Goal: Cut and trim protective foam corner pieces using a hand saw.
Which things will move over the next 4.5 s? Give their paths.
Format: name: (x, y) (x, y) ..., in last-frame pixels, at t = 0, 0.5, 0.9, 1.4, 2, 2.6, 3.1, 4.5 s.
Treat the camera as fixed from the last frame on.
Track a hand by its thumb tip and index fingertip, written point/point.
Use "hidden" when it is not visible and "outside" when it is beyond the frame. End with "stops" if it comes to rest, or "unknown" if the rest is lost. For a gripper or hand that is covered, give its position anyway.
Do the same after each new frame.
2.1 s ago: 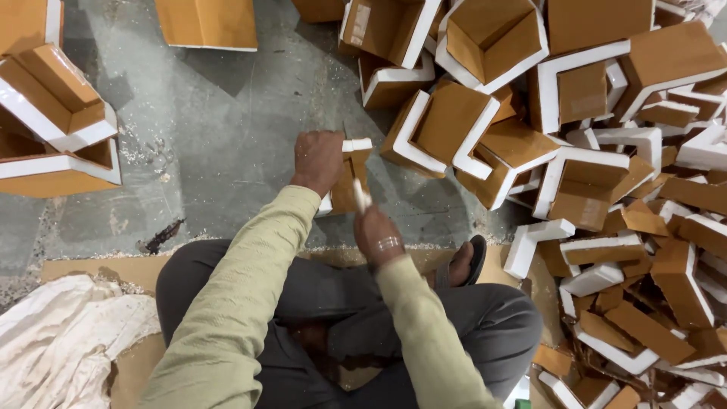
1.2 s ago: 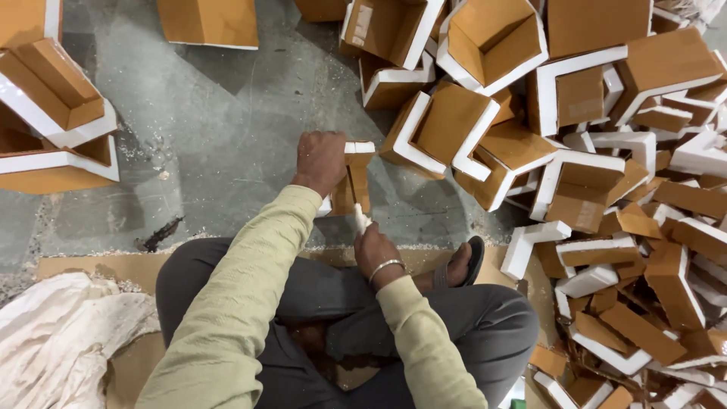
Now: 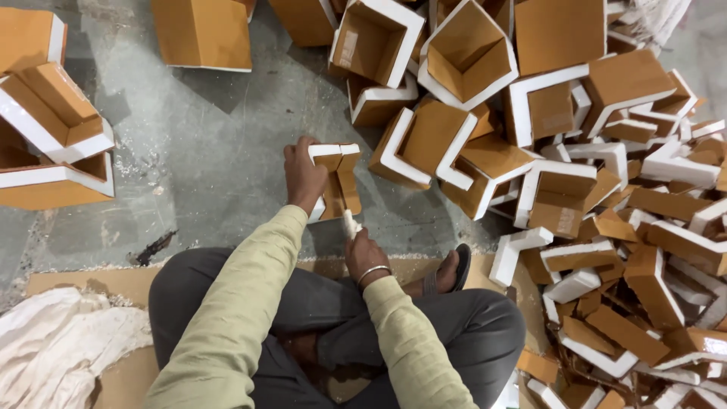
hand saw with white handle: (348, 216) (353, 212) (356, 219) (360, 215) (358, 207) (363, 207) (355, 171) (349, 191)
cardboard-covered foam corner piece: (335, 181) (337, 167) (334, 157) (322, 168) (330, 159) (326, 155) stops
left hand: (315, 162)/(315, 139) (319, 139)/(318, 126) (314, 128)/(310, 120) (300, 115)/(287, 111) (327, 184)/(330, 176) (328, 168)/(331, 170) stops
right hand: (350, 236)/(364, 234) (354, 237)/(367, 238) (360, 250)/(372, 248) (364, 248)/(377, 248) (360, 240)/(373, 242) (364, 239)/(377, 232) (357, 205)/(368, 205) (353, 220)/(362, 221)

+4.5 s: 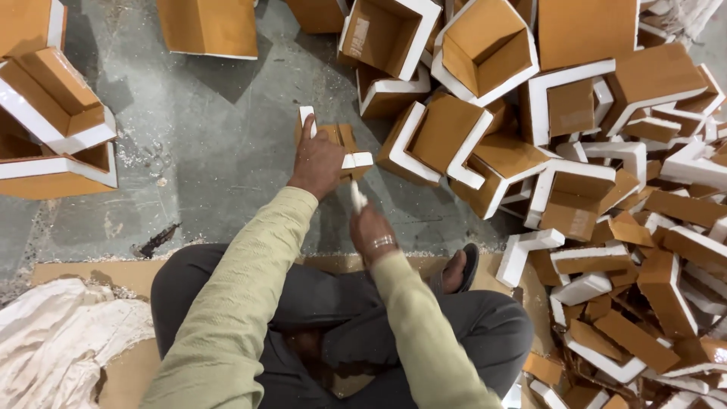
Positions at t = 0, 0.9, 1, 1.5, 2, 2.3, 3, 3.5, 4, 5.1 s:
hand saw with white handle: (354, 187) (359, 217) (374, 232) (371, 225) (368, 239) (351, 209) (356, 257) (369, 270) (351, 249) (363, 266)
cardboard-covered foam corner piece: (332, 148) (336, 151) (342, 176) (341, 176) (342, 176) (333, 170) (276, 165) (466, 225) outside (45, 105)
left hand: (335, 163)/(338, 164) (337, 168)/(331, 155) (342, 188)/(334, 163) (389, 177)/(357, 157) (384, 162)/(354, 151) (371, 153)/(343, 143) (348, 158)/(314, 149) (528, 274)/(524, 218) (21, 39)/outside (466, 140)/(451, 99)
right hand: (357, 216)/(366, 217) (364, 247)/(377, 242) (376, 265)/(390, 261) (376, 252)/(387, 254) (371, 268)/(383, 267) (358, 234)/(367, 235) (367, 287)/(377, 286) (362, 284)/(370, 271) (361, 276)/(370, 274) (357, 278)/(367, 273)

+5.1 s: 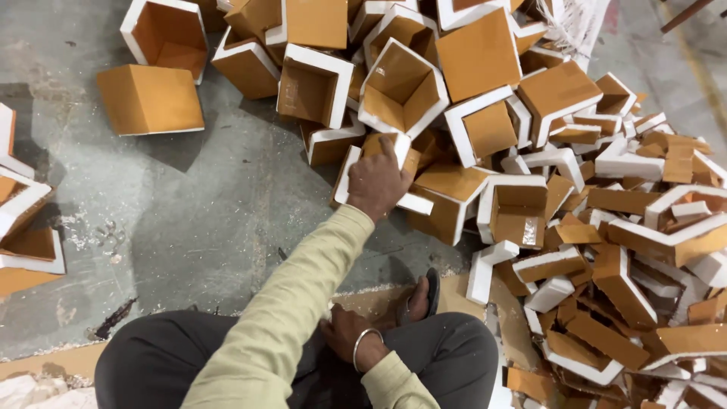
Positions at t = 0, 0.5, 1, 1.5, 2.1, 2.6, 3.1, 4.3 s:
hand saw with white handle: (327, 309) (309, 290) (344, 271) (321, 253) (307, 246) (301, 231) (313, 248) (307, 236)
cardboard-covered foam corner piece: (393, 170) (333, 157) (285, 207) (278, 232) (279, 230) (282, 228) (284, 228) (289, 227)
left hand: (400, 169)/(377, 134) (308, 142)/(291, 141) (261, 196)/(252, 184) (269, 227)/(264, 190) (273, 218)/(267, 198) (267, 212)/(269, 202) (270, 209)/(270, 200) (276, 210)/(277, 200)
right hand: (322, 323)/(334, 315) (321, 319)/(334, 315) (343, 303)/(355, 303) (323, 287)/(341, 276) (310, 276)/(326, 266) (304, 261)/(319, 258) (316, 276)/(330, 268) (313, 270)/(327, 268)

